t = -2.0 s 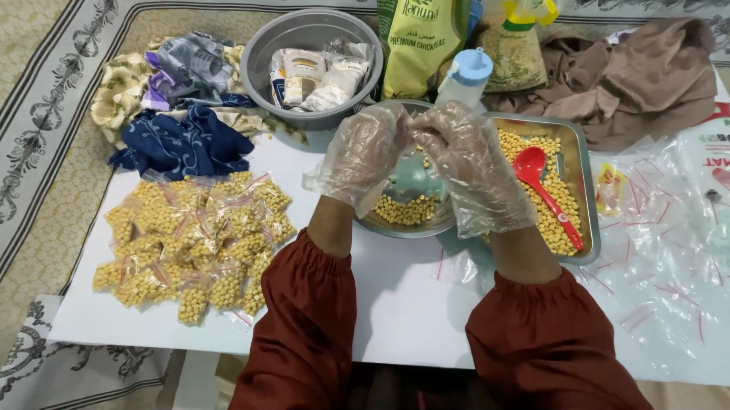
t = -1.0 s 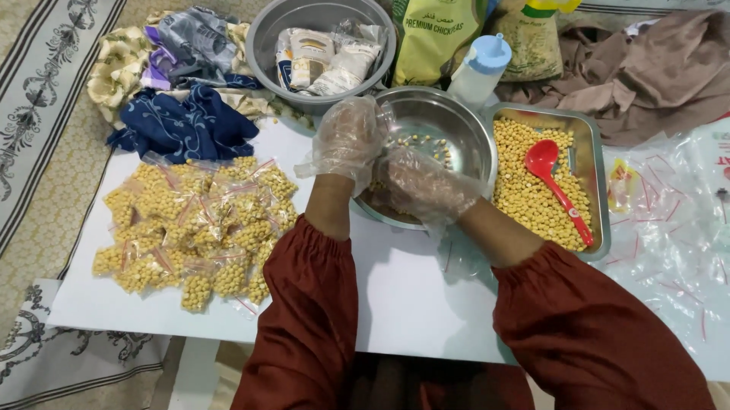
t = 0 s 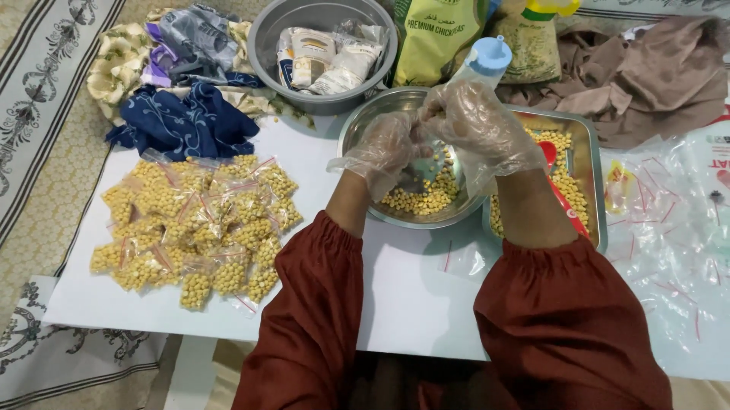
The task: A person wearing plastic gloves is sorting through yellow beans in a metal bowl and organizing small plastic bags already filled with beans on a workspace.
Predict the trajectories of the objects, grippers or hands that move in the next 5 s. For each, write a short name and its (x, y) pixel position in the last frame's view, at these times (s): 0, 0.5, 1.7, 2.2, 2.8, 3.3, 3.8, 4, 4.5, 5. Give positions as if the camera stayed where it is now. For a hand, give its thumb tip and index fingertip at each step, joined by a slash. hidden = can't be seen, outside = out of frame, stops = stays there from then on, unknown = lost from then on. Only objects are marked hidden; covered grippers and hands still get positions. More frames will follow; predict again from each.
small clear zip bag for beans: (415, 146) (412, 139) (414, 158) (400, 156) (410, 164) (398, 160) (413, 166) (397, 154) (405, 164) (399, 154)
left hand: (430, 153)/(422, 141) (425, 145)/(419, 130) (421, 166)/(418, 158) (403, 153)/(397, 149) (422, 166)/(427, 156) (400, 156)/(394, 153) (434, 167)/(440, 139) (399, 148)/(391, 149) (417, 164)/(413, 161) (409, 146)/(395, 144)
right hand: (430, 120)/(429, 127) (441, 117)/(436, 108) (443, 151)/(443, 141) (406, 188)/(411, 157) (428, 137)/(423, 130) (410, 208)/(411, 192) (426, 135)/(419, 135) (421, 161)/(426, 155) (437, 166)/(432, 162) (429, 191)/(432, 164)

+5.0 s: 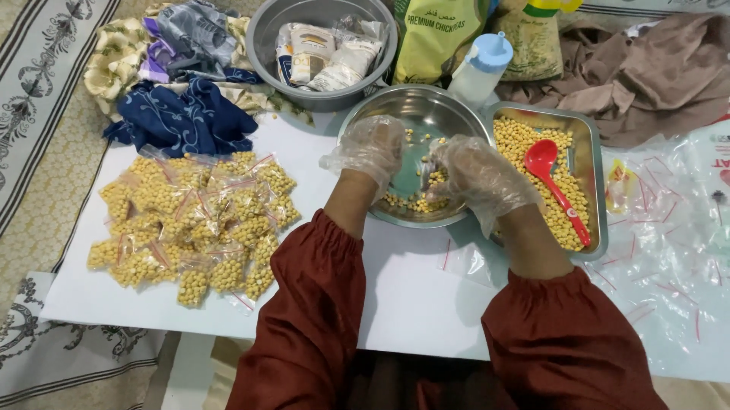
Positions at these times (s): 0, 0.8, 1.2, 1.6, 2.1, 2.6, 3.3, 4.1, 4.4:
left hand: (408, 145)/(394, 143) (414, 162)/(410, 148) (391, 117)/(376, 108) (421, 164)/(409, 154) (401, 150)/(394, 144) (422, 166)/(414, 160) (388, 131)/(381, 135) (395, 150)/(390, 140) (396, 154)/(392, 143)
right hand: (428, 190)/(431, 163) (434, 129)/(433, 121) (408, 174)/(398, 172) (444, 164)/(442, 165) (433, 190)/(435, 163) (431, 138)/(430, 136) (420, 176)/(408, 165) (429, 170)/(441, 156) (414, 184)/(412, 176)

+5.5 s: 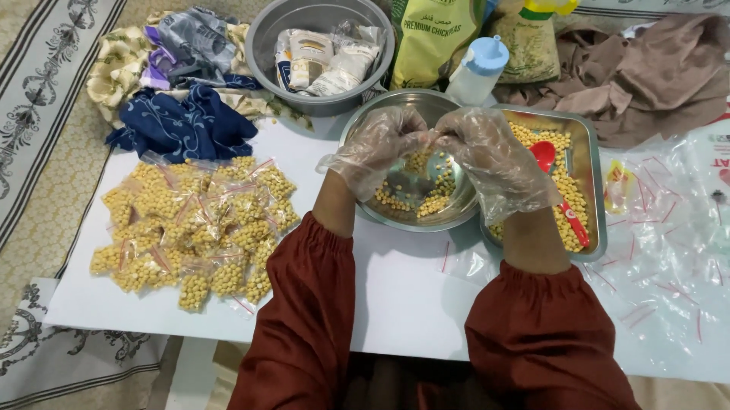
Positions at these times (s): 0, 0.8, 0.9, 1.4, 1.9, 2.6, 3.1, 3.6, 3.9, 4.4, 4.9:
small clear zip bag for beans: (420, 156) (425, 149) (427, 146) (428, 146) (422, 143) (423, 143) (425, 142) (424, 139) (422, 139) (420, 141) (419, 144)
left hand: (433, 142)/(430, 144) (428, 129)/(433, 127) (428, 128)/(432, 127) (437, 147)/(436, 137) (422, 135)/(425, 129) (423, 136)/(422, 132) (418, 136)/(425, 128) (424, 134)/(422, 128) (424, 128)/(421, 127) (433, 138)/(425, 132) (426, 139)/(421, 138)
right hand: (437, 144)/(431, 142) (440, 140)/(440, 134) (441, 135)/(444, 132) (447, 129)/(441, 128) (441, 131)/(436, 124) (444, 125)/(442, 113) (441, 123)/(440, 110) (441, 120)/(436, 107) (439, 121)/(437, 106) (431, 128)/(432, 105) (436, 128)/(434, 107)

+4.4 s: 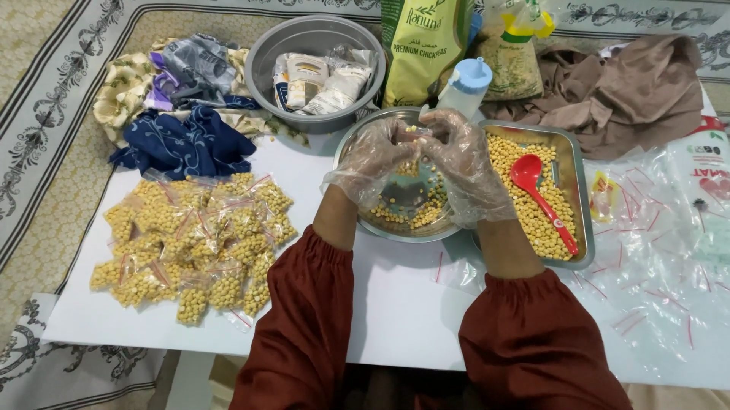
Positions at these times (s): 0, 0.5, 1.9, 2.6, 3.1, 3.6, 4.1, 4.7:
small clear zip bag for beans: (409, 154) (409, 157) (411, 155) (420, 153) (225, 160) (181, 191) hidden hidden
left hand: (422, 151)/(414, 145) (416, 151)/(411, 151) (417, 130)/(416, 136) (424, 165)/(418, 155) (221, 167)/(221, 151) (167, 207)/(165, 196) (268, 148)/(270, 139) (487, 203)/(494, 196)
right hand: (419, 141)/(419, 120) (424, 141)/(421, 122) (424, 140)/(424, 136) (431, 145)/(431, 147) (243, 143)/(257, 157) (206, 179)/(208, 186) (308, 137)/(299, 131) (540, 192)/(543, 185)

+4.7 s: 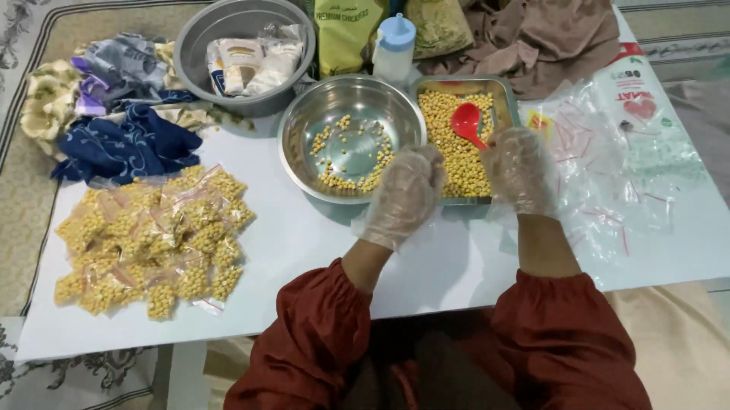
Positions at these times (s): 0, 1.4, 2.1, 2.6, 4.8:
red plastic spoon: (481, 143) (503, 145) (402, 86) (494, 93) (410, 88)
left hand: (431, 164)/(437, 155) (458, 122)/(450, 123) (330, 91)/(338, 98) (424, 114)/(440, 108) (353, 109)/(356, 93)
right hand: (487, 145)/(489, 138) (524, 142)/(521, 138) (428, 88)/(420, 75) (501, 95)/(514, 85) (440, 92)/(438, 82)

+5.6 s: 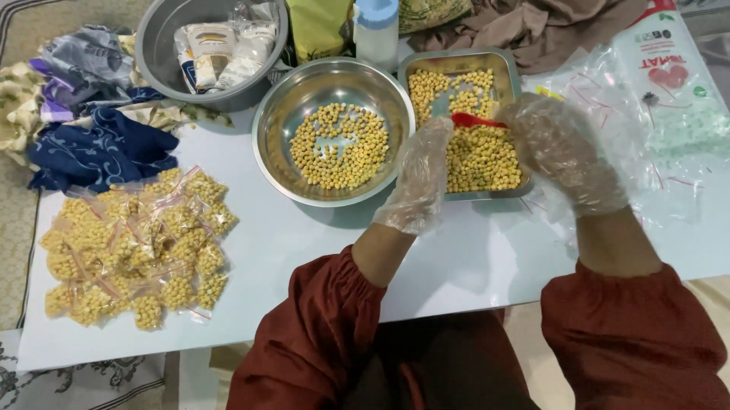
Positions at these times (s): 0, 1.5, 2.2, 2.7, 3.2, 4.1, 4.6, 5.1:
red plastic spoon: (490, 123) (384, 76) (470, 120) (510, 134) (501, 125) (390, 78) (476, 83) (534, 154)
left hand: (447, 133)/(454, 119) (293, 94)/(322, 94) (434, 99)/(437, 107) (443, 131)/(451, 136) (438, 131)/(443, 126) (300, 93)/(323, 86) (376, 109)/(388, 106) (444, 142)/(442, 133)
right hand: (516, 119)/(503, 108) (419, 78)/(416, 62) (487, 129)/(477, 114) (533, 138)/(525, 126) (529, 115)/(527, 107) (434, 66)/(416, 53) (496, 93)/(490, 90) (603, 137)/(573, 128)

